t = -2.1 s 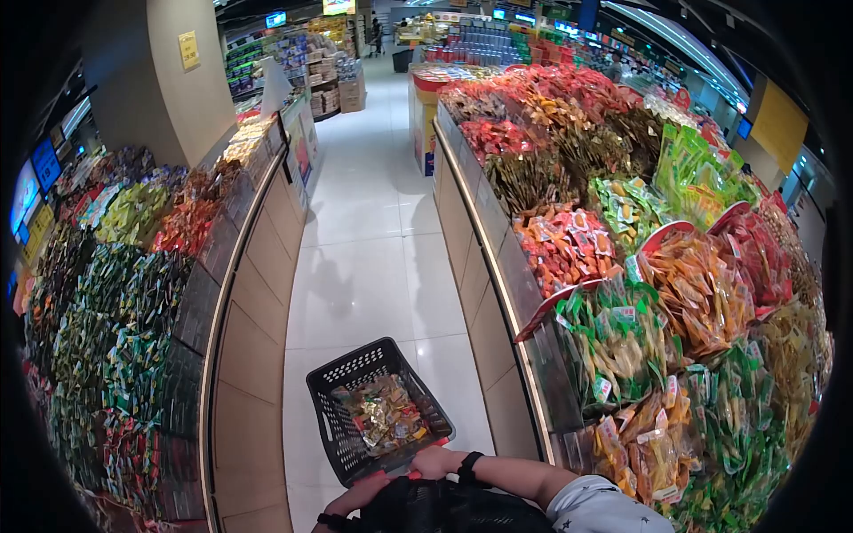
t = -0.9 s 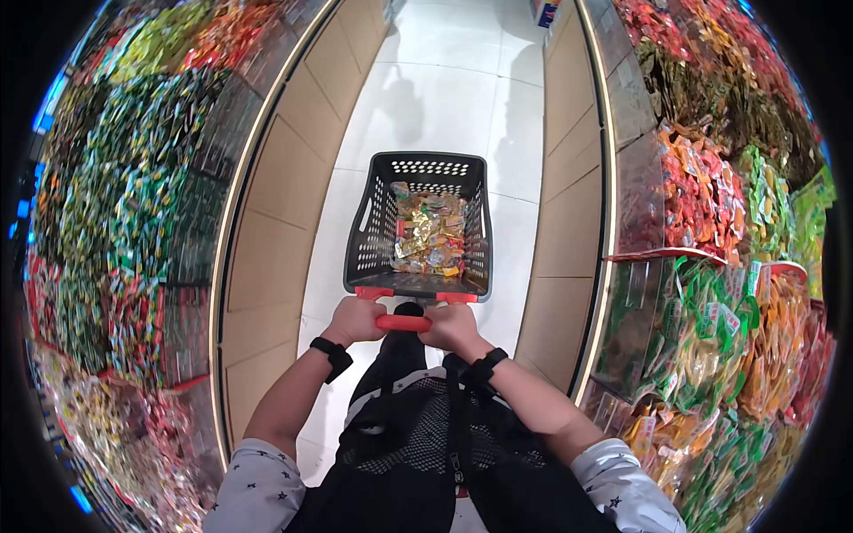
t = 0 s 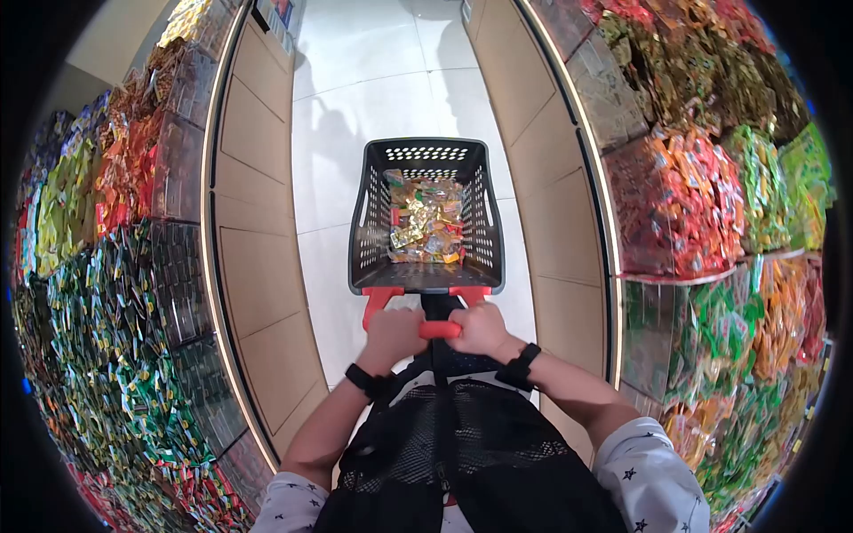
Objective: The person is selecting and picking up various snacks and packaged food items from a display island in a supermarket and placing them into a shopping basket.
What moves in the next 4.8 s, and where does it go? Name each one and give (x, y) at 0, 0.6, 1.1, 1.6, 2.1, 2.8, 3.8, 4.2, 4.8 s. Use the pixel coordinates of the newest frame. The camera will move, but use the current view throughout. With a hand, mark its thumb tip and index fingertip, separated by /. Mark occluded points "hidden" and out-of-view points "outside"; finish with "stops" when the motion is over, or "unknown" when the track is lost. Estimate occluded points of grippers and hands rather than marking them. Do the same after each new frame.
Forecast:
black shopping basket with red handle: (426, 224) (406, 169) (407, 176) (408, 186) (410, 203) (618, 365) (475, 272) (449, 261) (423, 281)
green and clear snack packet: hidden (407, 168) (417, 181) (434, 202) (468, 247) (615, 376) (730, 304) (733, 329) (712, 355)
right hand: (451, 342)/(459, 335) (439, 208)/(440, 212) unknown

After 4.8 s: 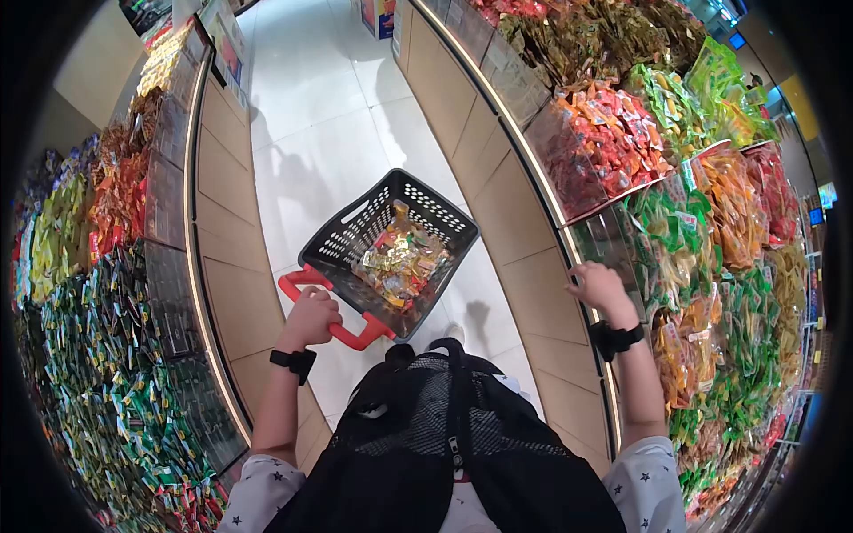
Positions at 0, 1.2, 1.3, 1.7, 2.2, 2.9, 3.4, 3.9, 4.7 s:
black shopping basket with red handle: (389, 256) (383, 281) stops
green and clear snack packet: hidden (422, 274) (422, 270) (389, 273) (393, 314) (399, 311) (402, 300) (395, 243) (563, 261)
green and clear snack packet: hidden (411, 263) (411, 263) (411, 263) (411, 263) (418, 272) (409, 258) (399, 238) (592, 294)
left hand: (329, 324)/(334, 326) (460, 325)/(460, 325) (465, 327)/(466, 327) (420, 305)/(417, 304) (405, 311)/(400, 311) (413, 307)/(412, 304) (416, 300)/(411, 297) (400, 257)/(417, 251) (566, 293)/(566, 281)
right hand: (569, 289)/(576, 273) (422, 278)/(431, 261) (422, 271)/(430, 257) (408, 280)/(408, 280) (404, 266)/(403, 268) (422, 271)/(423, 265) (417, 256)/(420, 252) (439, 282)/(428, 269) (593, 308)/(602, 300)

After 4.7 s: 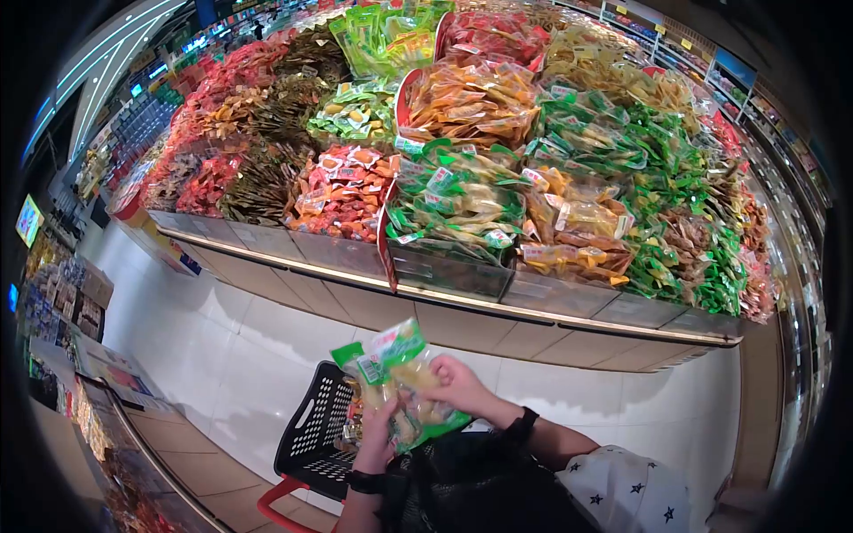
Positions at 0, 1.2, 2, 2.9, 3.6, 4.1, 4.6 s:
black shopping basket with red handle: (327, 433) (327, 433) (327, 433) (327, 433) (327, 433) (361, 441) (370, 445)
green and clear snack packet: (372, 384) (430, 228) (391, 243) (498, 177) (596, 103) hidden hidden
green and clear snack packet: (416, 377) (457, 261) (475, 188) (482, 164) (482, 164) hidden hidden
left hand: (396, 401)/(394, 386) (460, 270)/(461, 254) (398, 249)/(403, 239) (475, 222)/(483, 201) (369, 339)/(371, 339) (398, 427)/(399, 425) (393, 469)/(394, 468)
right hand: (426, 386)/(432, 367) (475, 222)/(476, 216) (464, 207)/(463, 198) (520, 189)/(518, 184) (608, 102)/(609, 103) (617, 112)/(621, 108) (560, 133)/(553, 123)

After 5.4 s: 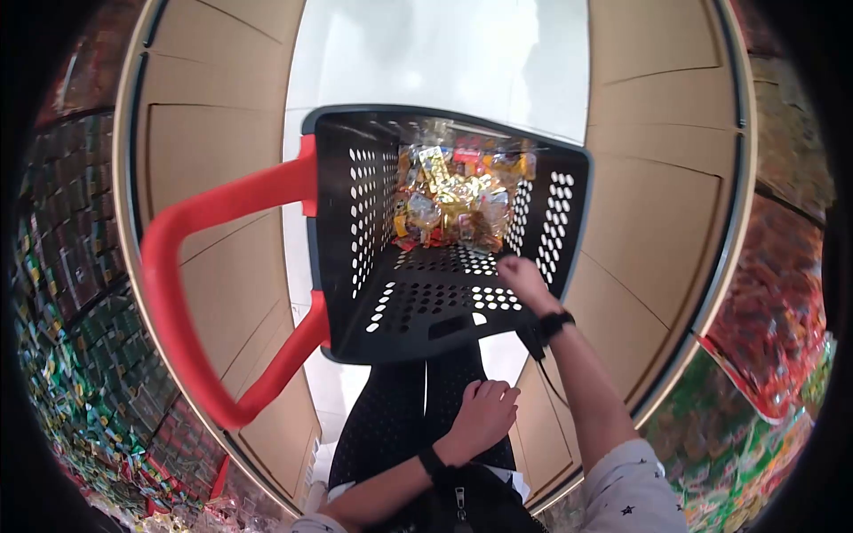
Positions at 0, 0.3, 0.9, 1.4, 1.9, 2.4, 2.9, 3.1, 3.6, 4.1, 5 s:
orange and clear snack packet: hidden (438, 223) (413, 233) (426, 306) (434, 305) (444, 306) (462, 308) (466, 307) (477, 308) (639, 463) outside
orange and clear snack packet: hidden hidden (463, 212) (460, 220) (458, 227) (441, 284) (470, 291) (479, 284) (503, 336) (672, 495) outside
orange and clear snack packet: (510, 165) (510, 165) (510, 165) (510, 165) (510, 165) (510, 165) (508, 178) (482, 212) (583, 279) (650, 504) outside
left hand: (513, 407)/(515, 393) (475, 347)/(473, 332) (469, 326)/(436, 298) (445, 316)/(432, 303) (446, 317)/(441, 301) (454, 320)/(449, 304) (467, 327)/(462, 311) (471, 325)/(463, 309) (490, 339)/(479, 313) (622, 494)/(640, 449) outside
right hand: (498, 268)/(501, 271) (437, 227)/(434, 220) (422, 245)/(427, 241) (455, 212)/(448, 206) (463, 238)/(465, 233) (453, 205)/(452, 224) (498, 186)/(499, 172) (480, 215)/(489, 208) (585, 250)/(570, 237) (644, 480)/(647, 458) outside

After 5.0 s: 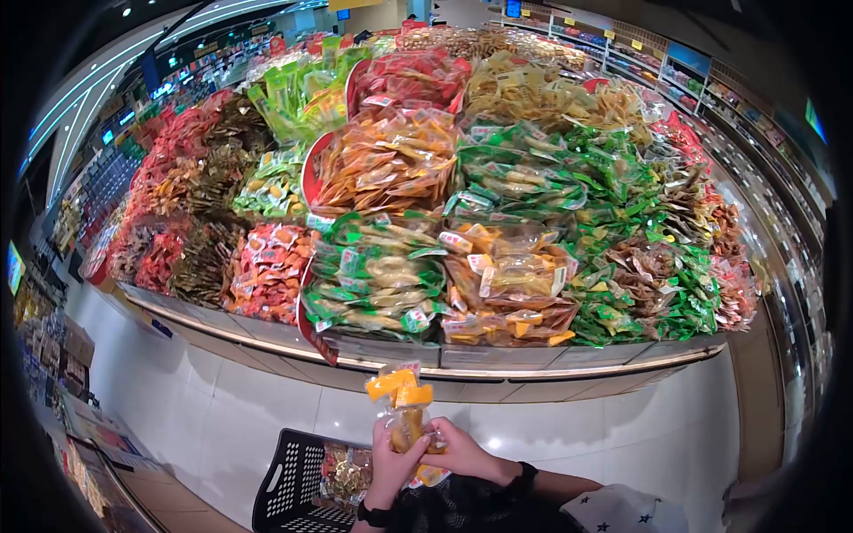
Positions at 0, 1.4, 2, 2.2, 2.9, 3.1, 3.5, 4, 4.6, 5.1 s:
orange and clear snack packet: (397, 413) (371, 282) (286, 299) (285, 298) (495, 278) (505, 288) (493, 272) (511, 289) (464, 257) hidden
orange and clear snack packet: (407, 400) (435, 289) (399, 140) (401, 139) (542, 228) (550, 290) (531, 298) (525, 225) (512, 267) (512, 281)
orange and clear snack packet: (416, 429) (448, 266) (394, 143) (393, 143) hidden hidden hidden hidden hidden hidden
left hand: (422, 440)/(405, 421) (397, 326)/(389, 306) (295, 328)/(297, 318) (295, 323)/(296, 313) (485, 296)/(493, 292) (488, 311)/(497, 297) (475, 285)/(484, 275) (488, 304)/(490, 301) (506, 281)/(515, 272) (439, 372)/(432, 349)
right hand: (417, 458)/(423, 435) (450, 296)/(452, 271) (412, 149)/(406, 143) (418, 143)/(410, 139) (567, 230)/(559, 211) (559, 266)/(551, 248) (505, 300)/(499, 292) (549, 212)/(543, 202) (534, 243)/(533, 242) (528, 238)/(518, 222)

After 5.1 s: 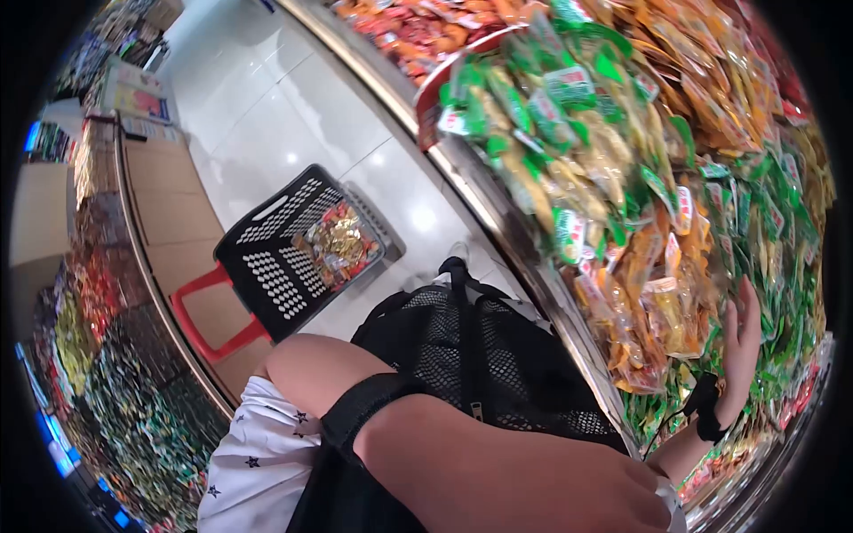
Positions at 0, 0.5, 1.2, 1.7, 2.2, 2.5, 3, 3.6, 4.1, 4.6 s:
small brown snack packet: hidden hidden hidden hidden hidden (348, 256) (348, 263) (285, 301) (299, 297) (300, 296)
small brown snack packet: hidden hidden hidden hidden (347, 212) (347, 212) (347, 212) (347, 212) (347, 212) (323, 230)
left hand: outside outside (292, 333)/(290, 332) (325, 284)/(327, 284) (325, 279)/(322, 276) (321, 279)/(319, 277) (322, 280)/(320, 279) (301, 298)/(297, 304) (305, 292)/(304, 294) (306, 290)/(304, 292)
right hand: (735, 304)/(745, 278) (504, 395)/(495, 373) (327, 262)/(334, 256) (340, 240)/(344, 237) (338, 252)/(339, 228) (342, 253)/(343, 240) (350, 270)/(346, 264) (280, 294)/(284, 301) (347, 226)/(345, 224) (320, 228)/(323, 229)

